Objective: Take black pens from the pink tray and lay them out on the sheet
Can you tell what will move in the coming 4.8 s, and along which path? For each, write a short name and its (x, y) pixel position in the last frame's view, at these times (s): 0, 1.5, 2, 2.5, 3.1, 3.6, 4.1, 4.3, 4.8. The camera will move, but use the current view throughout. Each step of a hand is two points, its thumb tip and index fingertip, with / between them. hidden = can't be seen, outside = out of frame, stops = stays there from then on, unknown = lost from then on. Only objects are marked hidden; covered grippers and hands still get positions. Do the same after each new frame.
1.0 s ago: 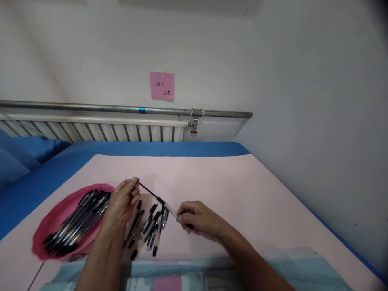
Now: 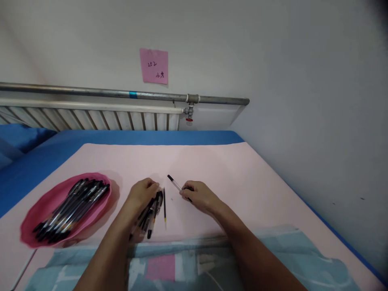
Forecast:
black pen with clear barrel: (179, 188) (177, 190) (174, 193) (171, 199) (167, 212) (167, 217) (167, 210) stops
clear and black pen cap: hidden hidden hidden (180, 201) (177, 203) (179, 200) (170, 196) stops
left hand: (159, 184)/(158, 189) (164, 188)/(163, 192) (162, 189)/(163, 194) (163, 200)/(165, 201) (166, 193)/(166, 197) (174, 201)/(176, 203) (167, 193)/(165, 197) (164, 191)/(163, 194) (103, 186)/(103, 188)
right hand: (183, 193)/(184, 197) (181, 194)/(181, 197) (180, 197)/(180, 200) (174, 203)/(178, 207) (171, 206)/(173, 208) (177, 205)/(178, 206) (178, 201)/(176, 199) (178, 200)/(175, 200) (177, 197)/(174, 200)

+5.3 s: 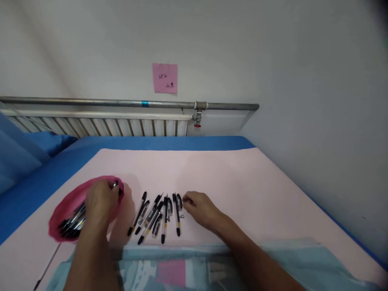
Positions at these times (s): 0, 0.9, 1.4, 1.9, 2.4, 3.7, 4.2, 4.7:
black pen with clear barrel: hidden (178, 212) (181, 210) (181, 210) (181, 211) (185, 206) (196, 205) (196, 210)
thin black ink refill: hidden hidden hidden hidden hidden (172, 199) (193, 205) hidden
right hand: (186, 202)/(184, 204) (172, 208)/(173, 216) (175, 200)/(171, 209) (175, 202)/(173, 209) (174, 202)/(173, 209) (179, 205)/(179, 203) (195, 208)/(195, 205) (192, 208)/(193, 206)

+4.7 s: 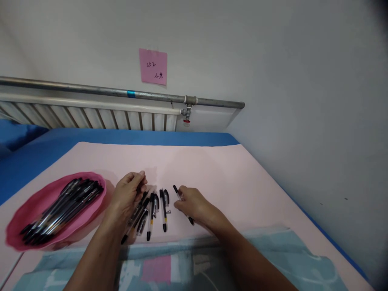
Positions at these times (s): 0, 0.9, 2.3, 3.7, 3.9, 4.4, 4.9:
black pen with clear barrel: (183, 205) (175, 213) (174, 210) stops
left hand: (147, 172)/(143, 180) (171, 183)/(167, 197) (142, 194)/(139, 195) (145, 194)/(141, 196) (145, 192)/(141, 195) (148, 204)/(142, 204) (146, 209)/(144, 207)
right hand: (179, 203)/(180, 201) (171, 192)/(169, 192) (191, 220)/(188, 221) (187, 222)/(188, 225) (186, 223)/(189, 225) (186, 218)/(187, 219) (185, 218)/(187, 219)

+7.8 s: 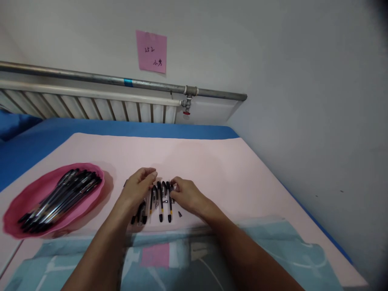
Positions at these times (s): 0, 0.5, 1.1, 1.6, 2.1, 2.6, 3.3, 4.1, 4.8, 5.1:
black pen with clear barrel: hidden hidden hidden hidden (78, 177) (105, 166) (157, 196) stops
clear and black pen cap: hidden hidden hidden hidden hidden (109, 153) (188, 168) hidden hidden hidden
left hand: (157, 171)/(157, 170) (149, 170)/(149, 169) (128, 165)/(127, 166) (73, 178)/(67, 180) (78, 173)/(79, 182) (101, 160)/(105, 163) (169, 181)/(171, 188) (147, 165)/(153, 162) (147, 165)/(152, 166) (148, 168)/(150, 168)
right hand: (173, 192)/(169, 186) (188, 213)/(185, 211) (186, 203)/(183, 204) (186, 188)/(185, 192) (185, 188)/(183, 192) (180, 182)/(179, 185) (192, 160)/(187, 164) (158, 198)/(154, 205) (158, 199)/(160, 205) (157, 199)/(159, 205)

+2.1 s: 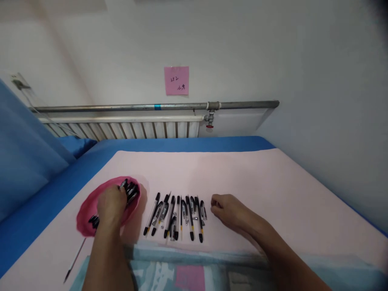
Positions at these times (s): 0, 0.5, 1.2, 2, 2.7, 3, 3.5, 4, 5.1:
black pen with clear barrel: (122, 189) (142, 180) (187, 213) (188, 209) (189, 208) (189, 210) (189, 210) (189, 210) (185, 216)
clear and black pen cap: hidden (146, 169) (218, 185) hidden hidden hidden hidden hidden hidden
left hand: (122, 186)/(122, 193) (141, 175)/(143, 177) (200, 198)/(202, 205) (178, 181)/(183, 178) (178, 181)/(182, 182) (179, 184)/(181, 183) (179, 183)/(184, 182) (179, 182)/(182, 184) (167, 177)/(166, 180)
right hand: (215, 207)/(214, 210) (210, 199)/(209, 203) (222, 177)/(216, 180) (190, 215)/(187, 222) (189, 216)/(192, 222) (189, 216)/(191, 222) (189, 216)/(191, 222) (188, 217)/(190, 222) (187, 224)/(191, 230)

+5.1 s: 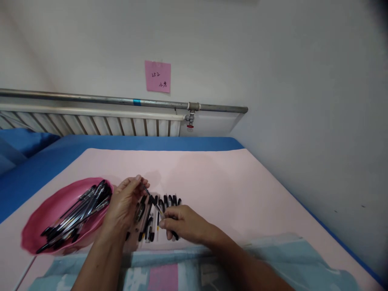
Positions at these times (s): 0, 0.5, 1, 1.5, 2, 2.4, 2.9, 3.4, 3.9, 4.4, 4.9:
black pen with clear barrel: (162, 215) (166, 210) (166, 209) (169, 213) (170, 204) (191, 194) (192, 200) (186, 214) stops
thin black ink refill: hidden hidden hidden (125, 186) (163, 202) (187, 191) (190, 192) (193, 194) (190, 194) (186, 199) (186, 208)
left hand: (143, 177)/(141, 180) (144, 182)/(144, 182) (157, 184)/(157, 188) (115, 174)/(112, 176) (162, 183)/(156, 191) (156, 181)/(157, 185) (158, 183)/(159, 188) (160, 184)/(161, 189) stops
right hand: (162, 223)/(166, 229) (165, 217)/(168, 222) (165, 217)/(168, 222) (170, 220)/(172, 224) (168, 213)/(171, 216) (193, 200)/(195, 205) (196, 208)/(197, 211) (187, 215)/(193, 221) (194, 198)/(195, 200) (190, 205)/(189, 208) (187, 205)/(186, 208)

